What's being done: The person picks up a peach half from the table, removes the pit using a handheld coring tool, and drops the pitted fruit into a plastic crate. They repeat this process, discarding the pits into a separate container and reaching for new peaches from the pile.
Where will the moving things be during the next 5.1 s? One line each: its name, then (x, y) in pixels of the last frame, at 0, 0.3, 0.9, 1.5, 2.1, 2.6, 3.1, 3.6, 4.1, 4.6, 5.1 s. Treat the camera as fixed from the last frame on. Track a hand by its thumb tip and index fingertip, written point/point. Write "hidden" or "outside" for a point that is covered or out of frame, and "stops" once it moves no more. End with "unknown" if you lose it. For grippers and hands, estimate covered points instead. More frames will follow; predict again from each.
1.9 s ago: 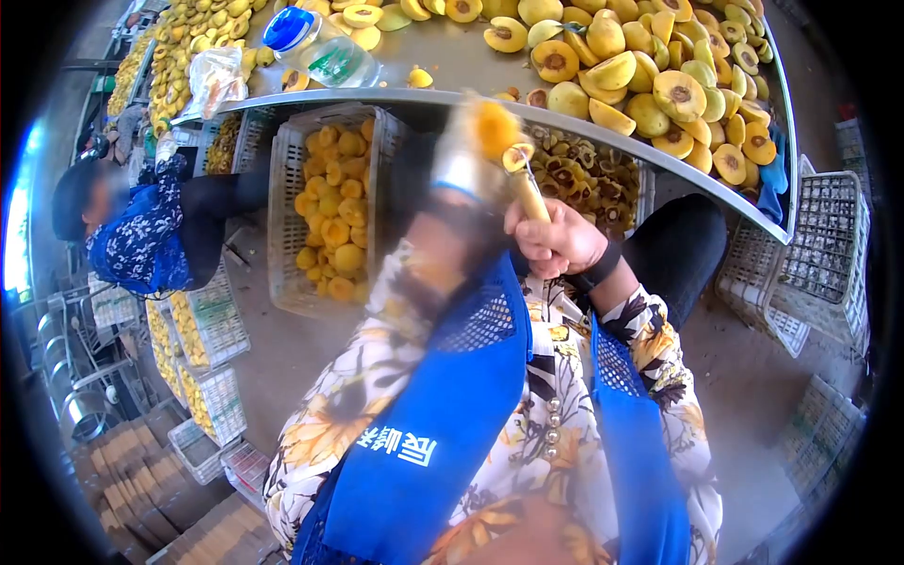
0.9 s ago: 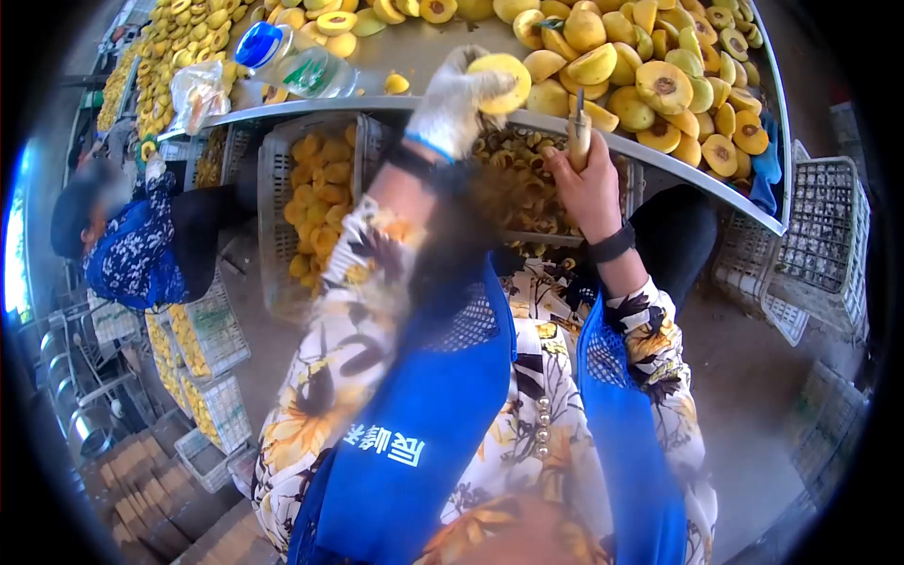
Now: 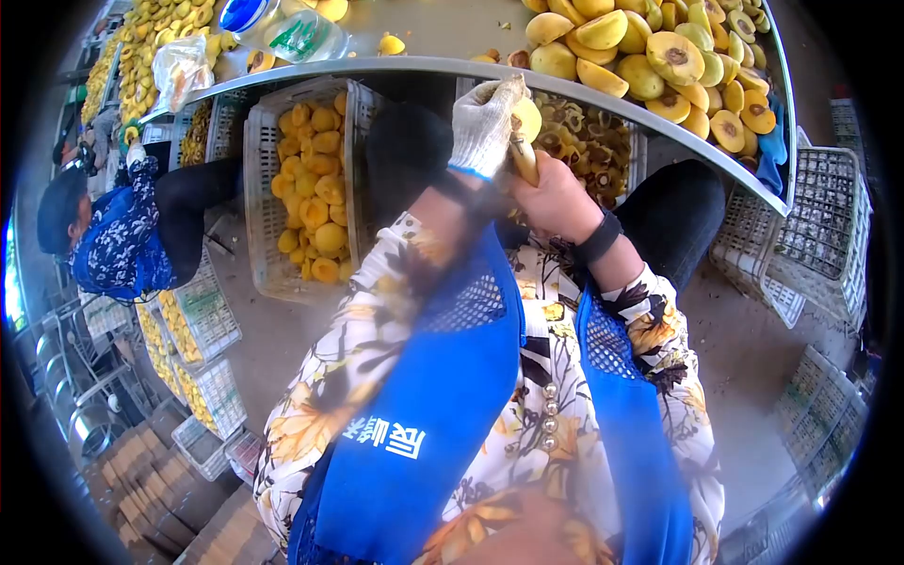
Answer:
wooden-handled coring tool: (523, 155) (518, 155) (557, 153) (566, 155) (624, 133) (566, 117) (536, 151) (535, 149) (529, 157) (530, 163) (565, 149)
pale yellow peach half: (523, 119) (523, 124) (379, 122) hidden hidden hidden hidden hidden hidden hidden hidden
orange-yellow peach half: (549, 27) (549, 27) (549, 27) (569, 13) (569, 35) (546, 88) (541, 120) (527, 116) (528, 123) (541, 129) (484, 92)
left hand: (514, 79)/(525, 89) (509, 82)/(522, 97) (345, 103)/(373, 98) (579, 21)/(570, 13) (588, 43)/(569, 21) (510, 53)/(536, 57) (544, 93)/(553, 100) (510, 62)/(537, 92) (516, 88)/(522, 90) (529, 84)/(541, 97) (450, 75)/(472, 67)
right hand: (504, 176)/(514, 174) (506, 188)/(503, 186) (550, 176)/(558, 175) (558, 178)/(572, 167) (601, 142)/(618, 137) (550, 145)/(573, 139) (530, 185)/(546, 171) (526, 177)/(526, 171) (515, 191)/(514, 183) (517, 202)/(514, 193) (553, 173)/(560, 172)

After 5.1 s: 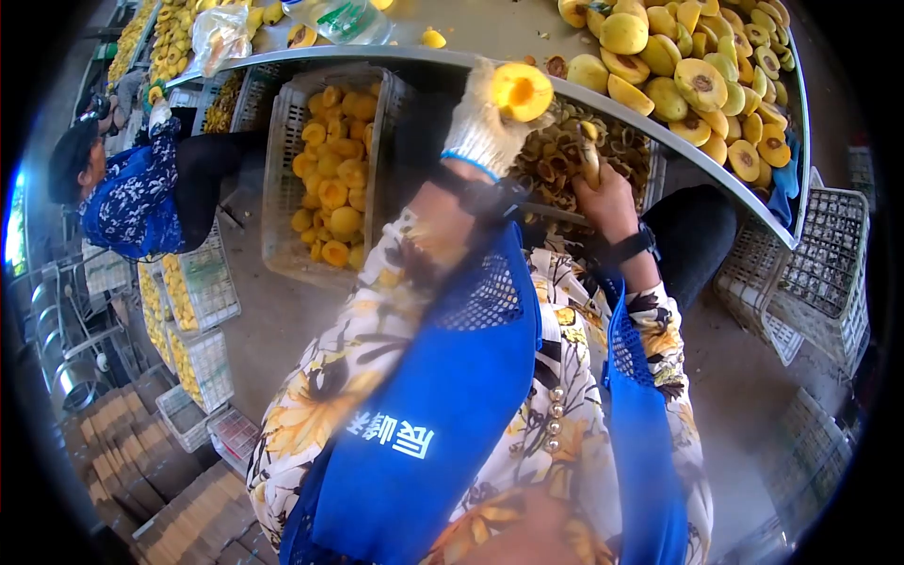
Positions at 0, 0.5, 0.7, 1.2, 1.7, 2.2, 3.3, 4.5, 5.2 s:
wooden-handled coring tool: (589, 158) (581, 170) (599, 172) (604, 139) (582, 135) (613, 126) (567, 150) (557, 152) (554, 163)
greenish-yellow peach half: (588, 73) (588, 73) (582, 66) (560, 42) (576, 105) (546, 133) (570, 117) (559, 115) (566, 135)
left hand: (492, 72)/(512, 68) (514, 55)/(497, 35) (611, 81)/(606, 60) (545, 25)/(564, 21) (572, 74)/(579, 69) (562, 66)/(579, 105) (565, 84)/(570, 88) (567, 88)/(570, 99) (571, 97)/(574, 112)
right hand: (575, 180)/(582, 180) (570, 189)/(582, 186) (586, 189)/(603, 188) (588, 156)/(606, 151) (573, 165)/(591, 161) (583, 143)/(607, 128) (558, 179)/(574, 172) (537, 172)/(539, 171) (531, 192)/(537, 185)

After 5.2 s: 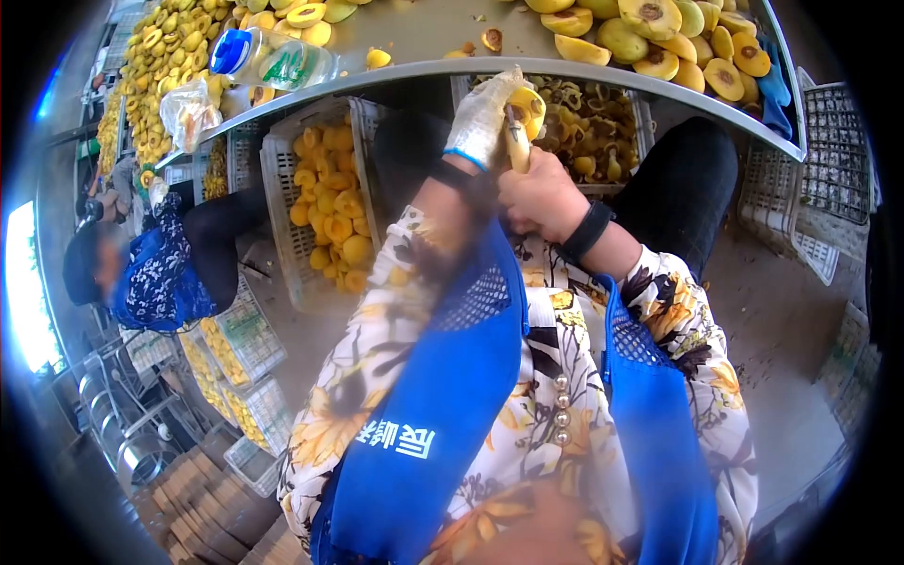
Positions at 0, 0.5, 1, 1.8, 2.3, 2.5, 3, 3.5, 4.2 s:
wooden-handled coring tool: (517, 144) (514, 154) (510, 150) (561, 129) (641, 61) (612, 68) (549, 104) (536, 128) (522, 138)
greenish-yellow peach half: (524, 112) (522, 114) (472, 102) hidden hidden hidden hidden hidden hidden
large yellow peach half: (549, 3) (549, 3) (549, 3) (549, 3) (573, 30) (559, 69) (515, 83) (521, 92) (530, 99)
left hand: (512, 72)/(522, 86) (520, 84)/(519, 89) (436, 83)/(469, 84) outside (561, 49)/(567, 14) (547, 91)/(527, 34) (475, 58)/(493, 43) (510, 52)/(524, 54) (504, 55)/(509, 67)
right hand: (503, 180)/(507, 171) (499, 188)/(499, 180) (496, 183)/(497, 174) (545, 150)/(553, 145) (631, 69)/(608, 74) (591, 71)/(576, 73) (539, 131)/(561, 124) (528, 153)/(548, 144) (509, 174)/(508, 168)

